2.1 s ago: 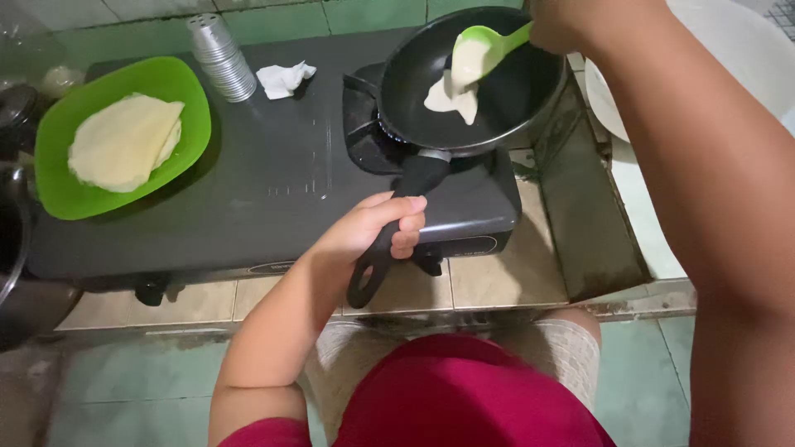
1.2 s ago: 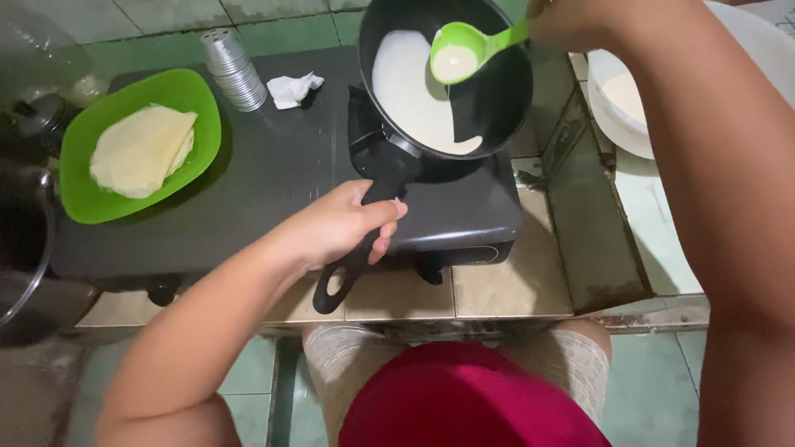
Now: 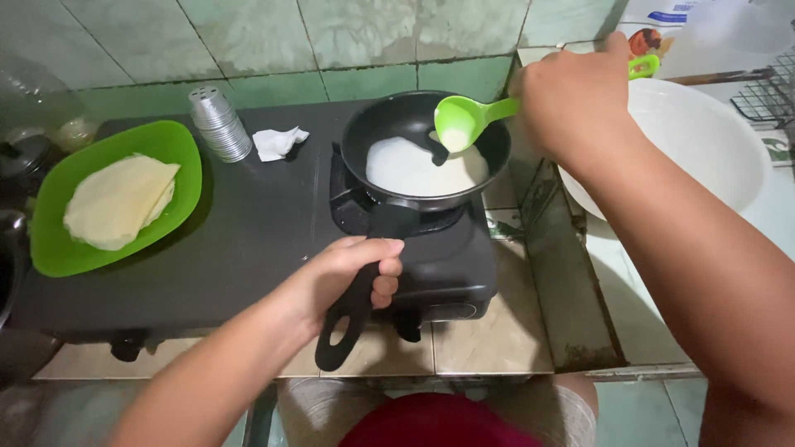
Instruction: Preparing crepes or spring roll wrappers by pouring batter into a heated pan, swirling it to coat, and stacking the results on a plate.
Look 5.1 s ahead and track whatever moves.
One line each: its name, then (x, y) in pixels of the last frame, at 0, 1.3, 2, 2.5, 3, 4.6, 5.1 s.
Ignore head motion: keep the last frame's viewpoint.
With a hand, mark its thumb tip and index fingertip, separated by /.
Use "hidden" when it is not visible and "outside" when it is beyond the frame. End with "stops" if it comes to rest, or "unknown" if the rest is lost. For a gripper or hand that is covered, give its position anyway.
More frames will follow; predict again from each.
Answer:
black frying pan: (424, 154) (429, 111) (405, 141) (401, 147) (420, 132) (395, 173) (395, 178)
green plastic ladle: (484, 114) (482, 66) (473, 74) (462, 83) (473, 60) (575, 89) (644, 152)
left hand: (397, 242)/(381, 261) (415, 250)/(404, 272) (404, 249)/(394, 269) (393, 250)/(382, 275) (414, 253)/(403, 280) (382, 267)/(373, 279) (384, 267)/(375, 278)
right hand: (549, 103)/(543, 104) (529, 70)/(531, 56) (531, 69)/(523, 54) (519, 83)/(509, 70) (548, 55)/(526, 51) (638, 102)/(645, 102) (692, 163)/(698, 155)

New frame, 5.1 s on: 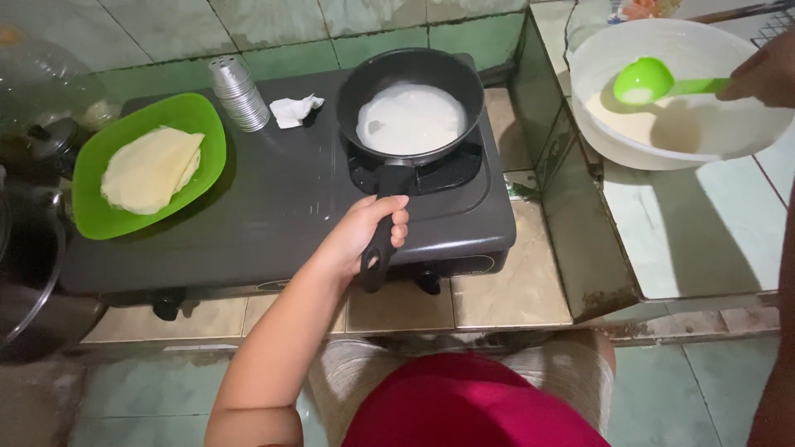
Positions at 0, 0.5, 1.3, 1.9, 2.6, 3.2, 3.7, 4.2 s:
black frying pan: (410, 109) (406, 111) (368, 132) stops
green plastic ladle: (668, 86) (649, 94) (560, 136) hidden hidden hidden hidden hidden
green square plate: (149, 165) (149, 165) (149, 165) (149, 161) (240, 225) (266, 232) (256, 243) (256, 243)
thin pale crepe: (152, 170) (152, 170) (152, 170) (152, 170) (239, 228) (257, 236) stops
left hand: (403, 199)/(395, 210) (395, 190)/(410, 206) (157, 230)/(157, 240) (137, 210)/(141, 207) (200, 300)/(195, 286) (216, 293)/(222, 280) (238, 288)/(232, 285) (238, 286)/(234, 288)

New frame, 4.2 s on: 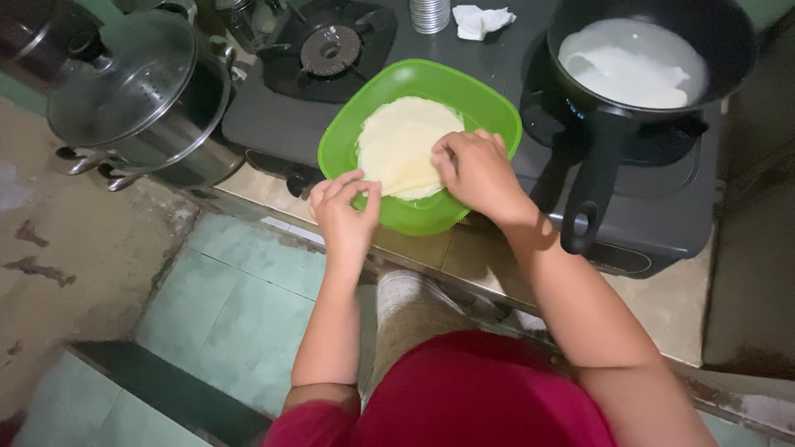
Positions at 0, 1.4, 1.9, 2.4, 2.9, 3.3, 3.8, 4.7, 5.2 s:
left hand: (377, 187)/(372, 188) (380, 181)/(376, 180) (394, 178)/(397, 162) (406, 173)/(412, 158) (421, 167)/(426, 158) (420, 165)/(420, 159) (367, 183)/(362, 178) (385, 196)/(381, 190) (392, 194)/(379, 172)
right hand: (437, 160)/(439, 155) (419, 163)/(421, 161) (446, 165)/(448, 158) (449, 166)/(444, 149) (445, 165)/(441, 153) (442, 166)/(440, 156) (438, 169)/(437, 155) (401, 175)/(390, 166) (402, 179)/(398, 175)

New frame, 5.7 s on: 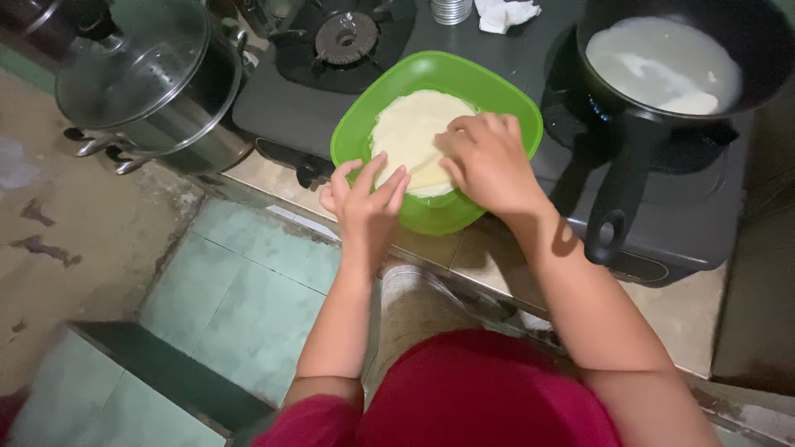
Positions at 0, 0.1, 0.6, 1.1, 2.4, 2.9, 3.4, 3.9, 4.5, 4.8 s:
thin pale crepe: (419, 137) (419, 137) (425, 137) (432, 147) (431, 155) (427, 160) (410, 155) (413, 153) (435, 136) (438, 136)
left hand: (405, 184)/(404, 171) (404, 183)/(404, 170) (421, 191)/(408, 164) (412, 211)/(417, 196) (386, 207)/(357, 197) (378, 205)/(367, 177) (330, 182)/(338, 169) (398, 217)/(370, 192) (356, 184)/(325, 145) (346, 177)/(345, 139)
right hand: (440, 165)/(434, 146) (441, 166)/(435, 148) (444, 172)/(443, 164) (469, 229)/(463, 198) (459, 213)/(446, 186) (454, 183)/(461, 166) (475, 184)/(487, 184) (485, 185)/(489, 180) (490, 189)/(494, 179) (474, 199)/(476, 189)

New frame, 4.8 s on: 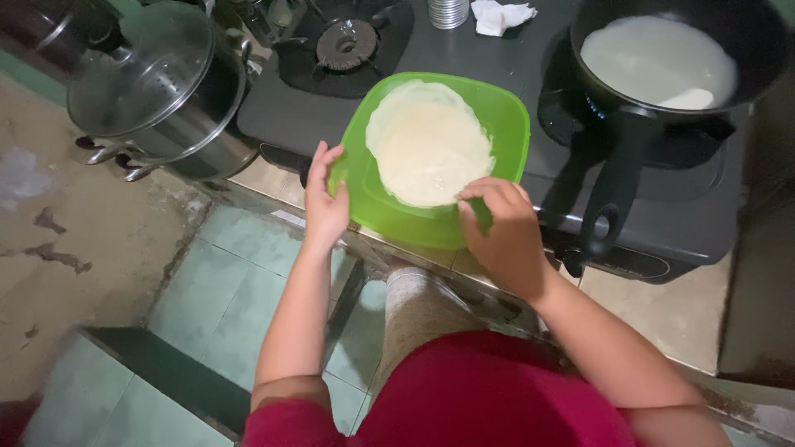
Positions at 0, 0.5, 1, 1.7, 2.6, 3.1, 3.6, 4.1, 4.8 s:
thin pale crepe: (427, 142) (423, 132) (425, 128) (426, 127) (427, 116) (419, 115) (419, 111) (425, 103) (433, 74)
left hand: (343, 185)/(341, 147) (377, 160)/(376, 141) (411, 168)/(414, 156) (415, 170)/(414, 160) (424, 147)/(424, 139) (393, 145)/(388, 136) (392, 132)/(390, 125) (402, 93)/(398, 88) (409, 48)/(406, 44)
right hand: (465, 202)/(467, 191) (440, 174)/(440, 164) (447, 168)/(443, 164) (453, 169)/(443, 159) (442, 146)/(446, 139) (441, 124)/(444, 120) (441, 115)/(446, 110) (450, 92)/(457, 88) (464, 48)/(471, 46)

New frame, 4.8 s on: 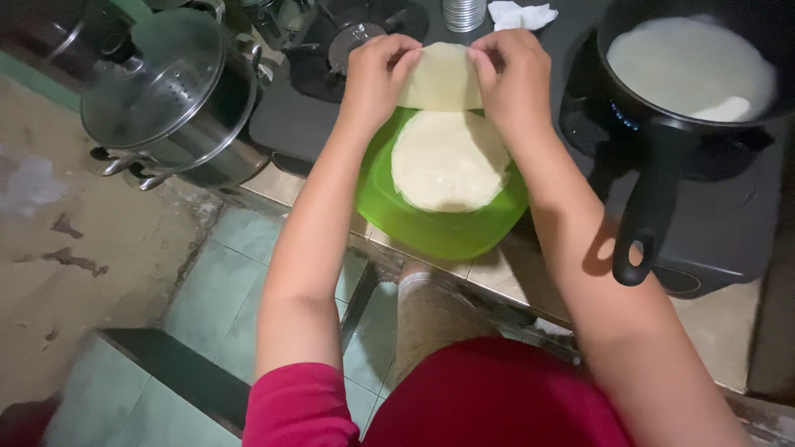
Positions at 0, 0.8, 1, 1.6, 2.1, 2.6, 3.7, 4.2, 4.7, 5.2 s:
green square plate: (447, 166) (447, 166) (447, 166) (447, 166) (447, 166) (447, 166) (447, 166) (447, 166) (447, 166) (439, 181)
thin pale crepe: (441, 78) (444, 61) (443, 59) (442, 109) (440, 157) (438, 165) stops
left hand: (417, 52)/(414, 47) (417, 17)/(412, 9) (418, 25)/(413, 17) (411, 102)/(409, 96) (413, 196)/(412, 188) (414, 219)/(414, 200) (397, 227)/(394, 190) (388, 210)/(380, 178) (346, 197)/(341, 191) (384, 220)/(391, 207)
right hand: (473, 53)/(481, 50) (486, 11)/(492, 6) (483, 14)/(489, 8) (477, 85)/(483, 80) (475, 190)/(478, 182) (467, 225)/(468, 206) (479, 239)/(479, 208) (488, 213)/(496, 194) (503, 262)/(496, 249) (745, 319)/(759, 302)

